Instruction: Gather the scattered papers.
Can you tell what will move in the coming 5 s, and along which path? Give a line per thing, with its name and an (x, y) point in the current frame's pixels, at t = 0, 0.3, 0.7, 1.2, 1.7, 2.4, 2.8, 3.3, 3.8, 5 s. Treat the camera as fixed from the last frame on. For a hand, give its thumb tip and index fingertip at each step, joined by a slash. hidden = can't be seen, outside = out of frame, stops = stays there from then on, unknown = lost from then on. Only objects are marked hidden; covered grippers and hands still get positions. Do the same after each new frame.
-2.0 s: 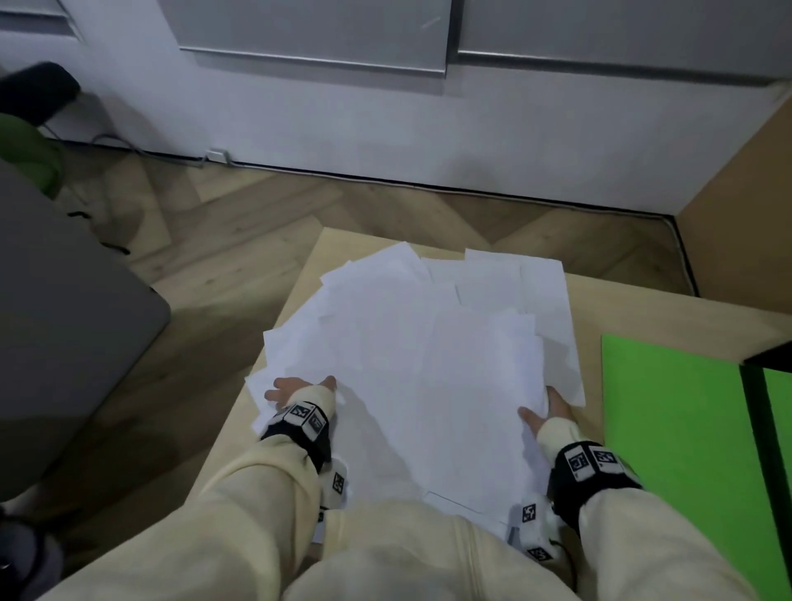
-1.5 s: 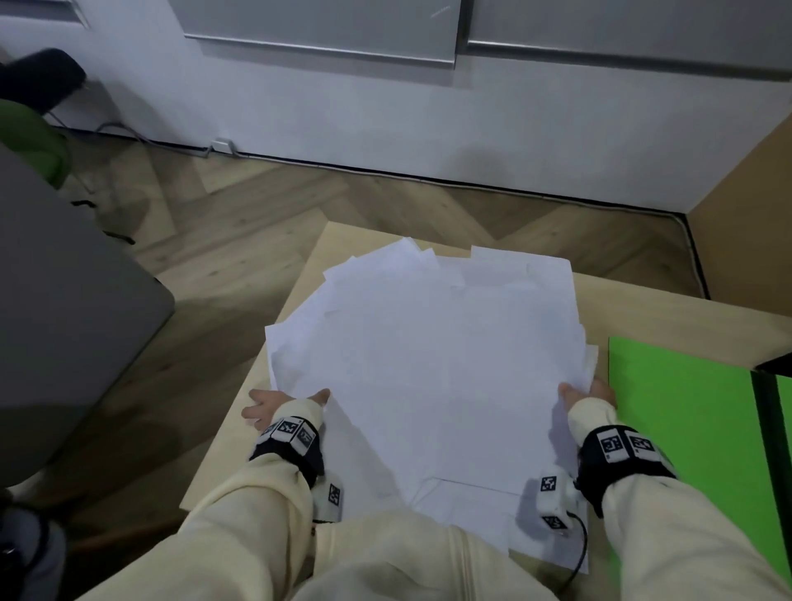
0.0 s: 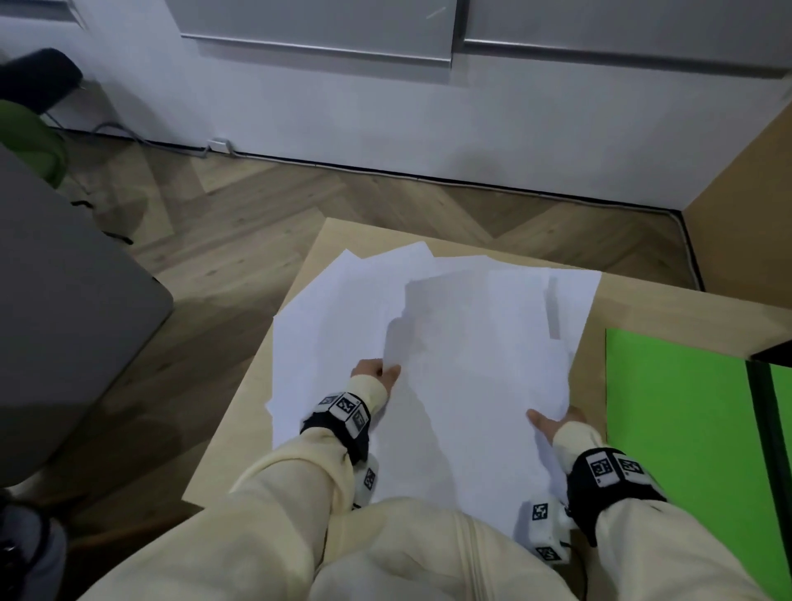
pile of white paper sheets: (452, 384) (440, 394) (448, 390) (439, 391) (438, 392) (454, 397) (456, 405) (456, 383) (459, 386) (453, 389)
left hand: (396, 367)/(392, 375) (324, 377)/(267, 383) (357, 387)/(328, 376) (340, 383)/(319, 371) (291, 355)/(282, 344) (296, 285)/(279, 290) (317, 215)/(297, 185) (384, 402)/(373, 382) (397, 384)/(407, 377) (340, 398)/(317, 376)
right hand: (534, 414)/(569, 417) (545, 424)/(570, 432) (539, 416)/(580, 427) (529, 416)/(557, 425) (549, 416)/(582, 432) (544, 417)/(573, 431) (547, 425)/(572, 433) (542, 389)/(569, 420) (518, 423)/(573, 425) (554, 429)/(592, 431)

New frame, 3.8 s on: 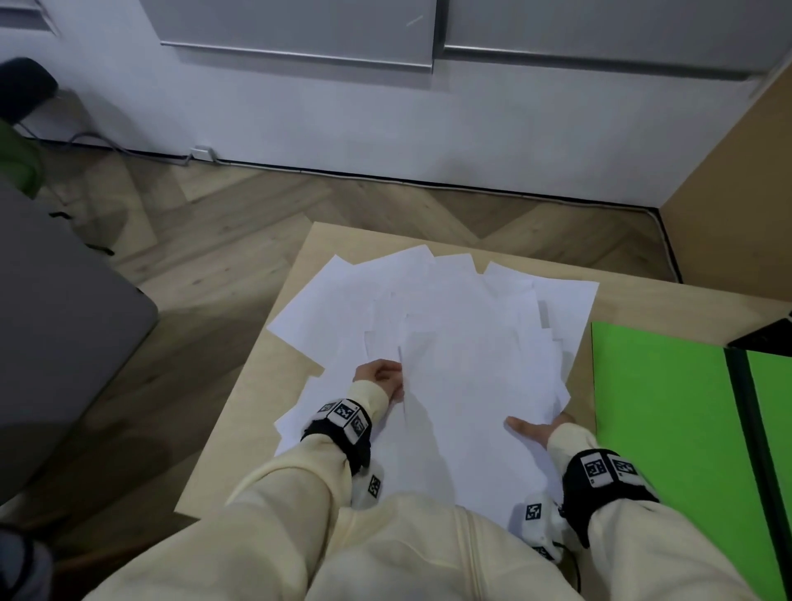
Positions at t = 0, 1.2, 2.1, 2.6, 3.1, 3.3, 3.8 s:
pile of white paper sheets: (452, 384) (446, 387) (468, 391) (472, 392) (465, 380) stops
left hand: (391, 384)/(400, 376) (334, 401)/(310, 379) (384, 302)/(366, 291) (370, 303)/(366, 301) (398, 393)/(357, 374) (406, 373)/(373, 364) (412, 393)/(392, 398)
right hand: (511, 417)/(564, 417) (546, 422)/(583, 422) (546, 425)/(565, 430) (550, 421)/(578, 423) (562, 394)/(591, 409) (538, 410)/(586, 423) (531, 408)/(565, 415)

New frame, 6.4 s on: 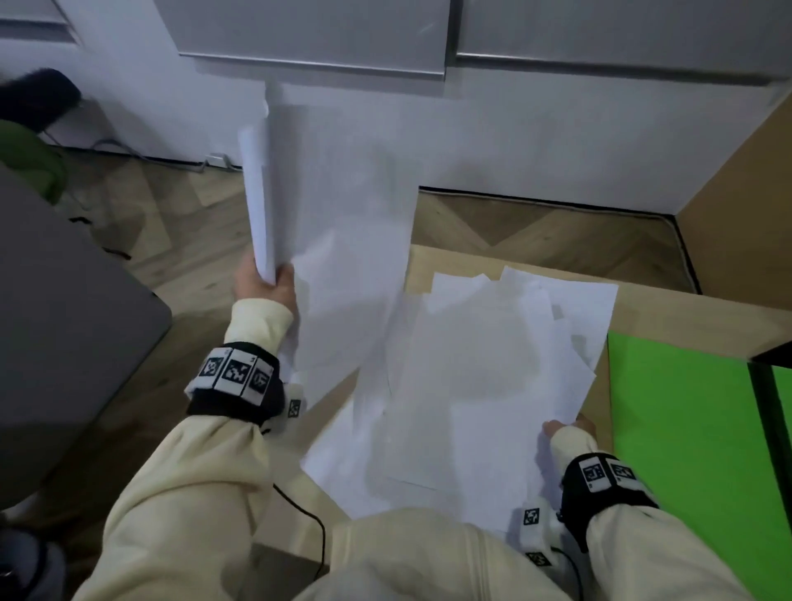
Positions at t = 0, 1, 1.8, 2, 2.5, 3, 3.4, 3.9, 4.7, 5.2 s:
pile of white paper sheets: (468, 399) (455, 403) (443, 403) (441, 405) (453, 401) (462, 370) (453, 401) (458, 398) (497, 341) (484, 372)
left hand: (287, 265)/(277, 258) (394, 375)/(358, 358) (350, 389)/(331, 384) (344, 396)/(330, 393) (364, 367)/(354, 369) (379, 377)/(351, 373) (389, 403)/(358, 380) (396, 384)/(362, 376) (348, 342)/(346, 338) (343, 350)/(339, 352)
right hand: (548, 428)/(557, 422) (519, 414)/(545, 427) (507, 435)/(543, 421) (516, 422)/(537, 410) (506, 413)/(541, 416) (538, 415)/(564, 410) (503, 412)/(544, 395) (494, 415)/(548, 415) (576, 379)/(602, 386) (549, 413)/(579, 413)

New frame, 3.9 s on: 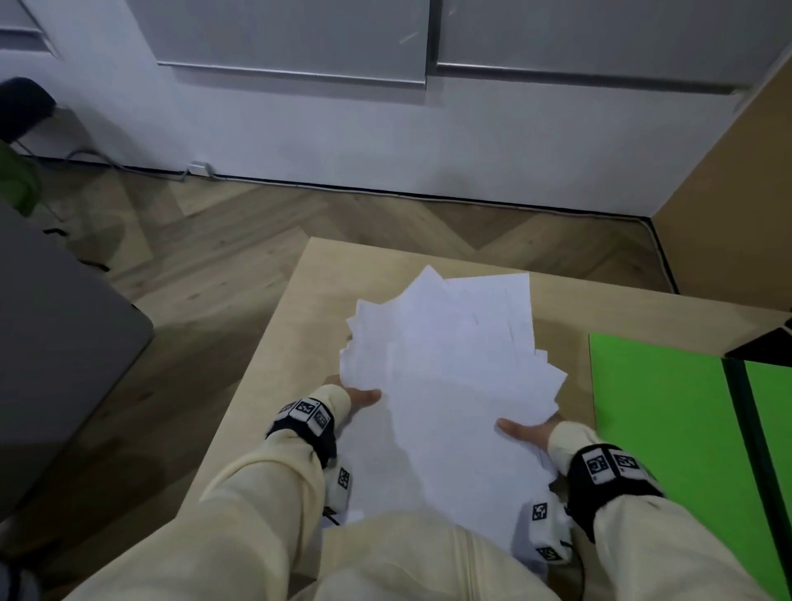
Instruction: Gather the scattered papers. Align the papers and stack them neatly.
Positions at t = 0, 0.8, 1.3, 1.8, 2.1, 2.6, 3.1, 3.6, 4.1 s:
pile of white paper sheets: (445, 403) (482, 345) (471, 376) (467, 408) (468, 406) (455, 394) (439, 406) (451, 385) (456, 376)
left hand: (383, 391)/(349, 384) (335, 350)/(333, 346) (330, 358)/(325, 361) (276, 332)/(287, 316) (271, 246)/(282, 228) (328, 357)/(328, 361) (367, 397)/(337, 373) (382, 384)/(347, 376) (410, 373)/(387, 348)
right hand: (481, 419)/(534, 416) (560, 380)/(585, 386) (535, 414)/(565, 414) (547, 429)/(582, 442) (538, 426)/(565, 434) (515, 395)/(540, 426) (479, 413)/(517, 417) (506, 418)/(536, 417) (512, 400)/(545, 389)

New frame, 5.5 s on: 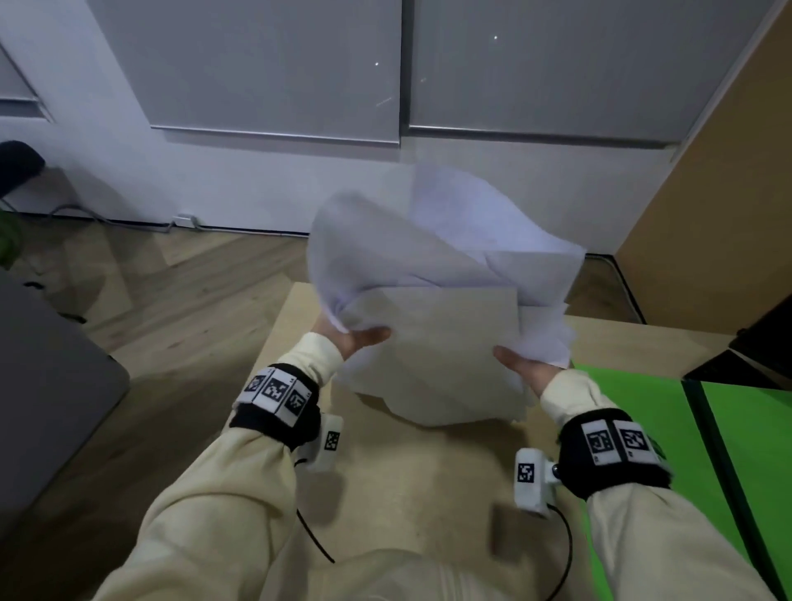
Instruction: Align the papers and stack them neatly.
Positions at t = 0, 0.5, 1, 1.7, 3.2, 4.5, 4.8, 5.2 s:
pile of white paper sheets: (443, 316) (436, 343) (441, 341) (426, 452) (413, 448) (421, 452) stops
right hand: (495, 349)/(515, 330) (491, 360)/(500, 362) (482, 380)/(497, 365) (515, 450)/(530, 457) (457, 468)/(504, 452) (485, 419)/(493, 409) (492, 412)/(491, 415) (507, 435)/(503, 423)

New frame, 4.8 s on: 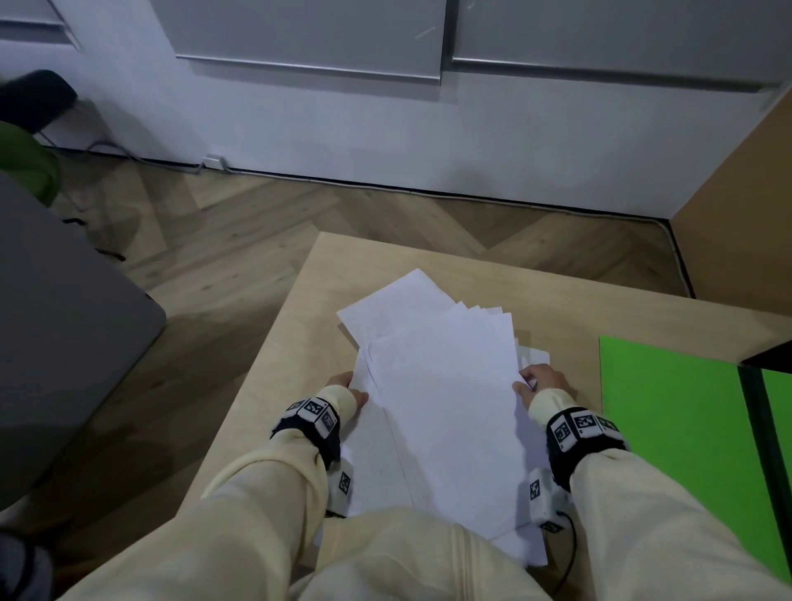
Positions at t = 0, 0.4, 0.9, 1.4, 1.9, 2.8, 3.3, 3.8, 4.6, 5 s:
pile of white paper sheets: (439, 415) (441, 417) (436, 421) (446, 418) (446, 421) (491, 292) (474, 296) (480, 300) (452, 427) (454, 422)
left hand: (364, 393)/(354, 376) (363, 393)/(349, 376) (360, 390)/(360, 387) (395, 404)/(373, 391) (401, 409)/(382, 387) (423, 299)/(399, 260) (407, 304)/(382, 265) (366, 282)/(376, 269) (405, 337)/(410, 331) (306, 253)/(302, 255)
right hand: (519, 383)/(518, 385) (533, 407)/(530, 395) (520, 496)/(516, 490) (497, 429)/(539, 440) (491, 444)/(539, 439) (540, 340)/(558, 323) (515, 331)/(533, 307) (557, 323)/(571, 319) (496, 423)/(542, 441) (508, 432)/(550, 439)

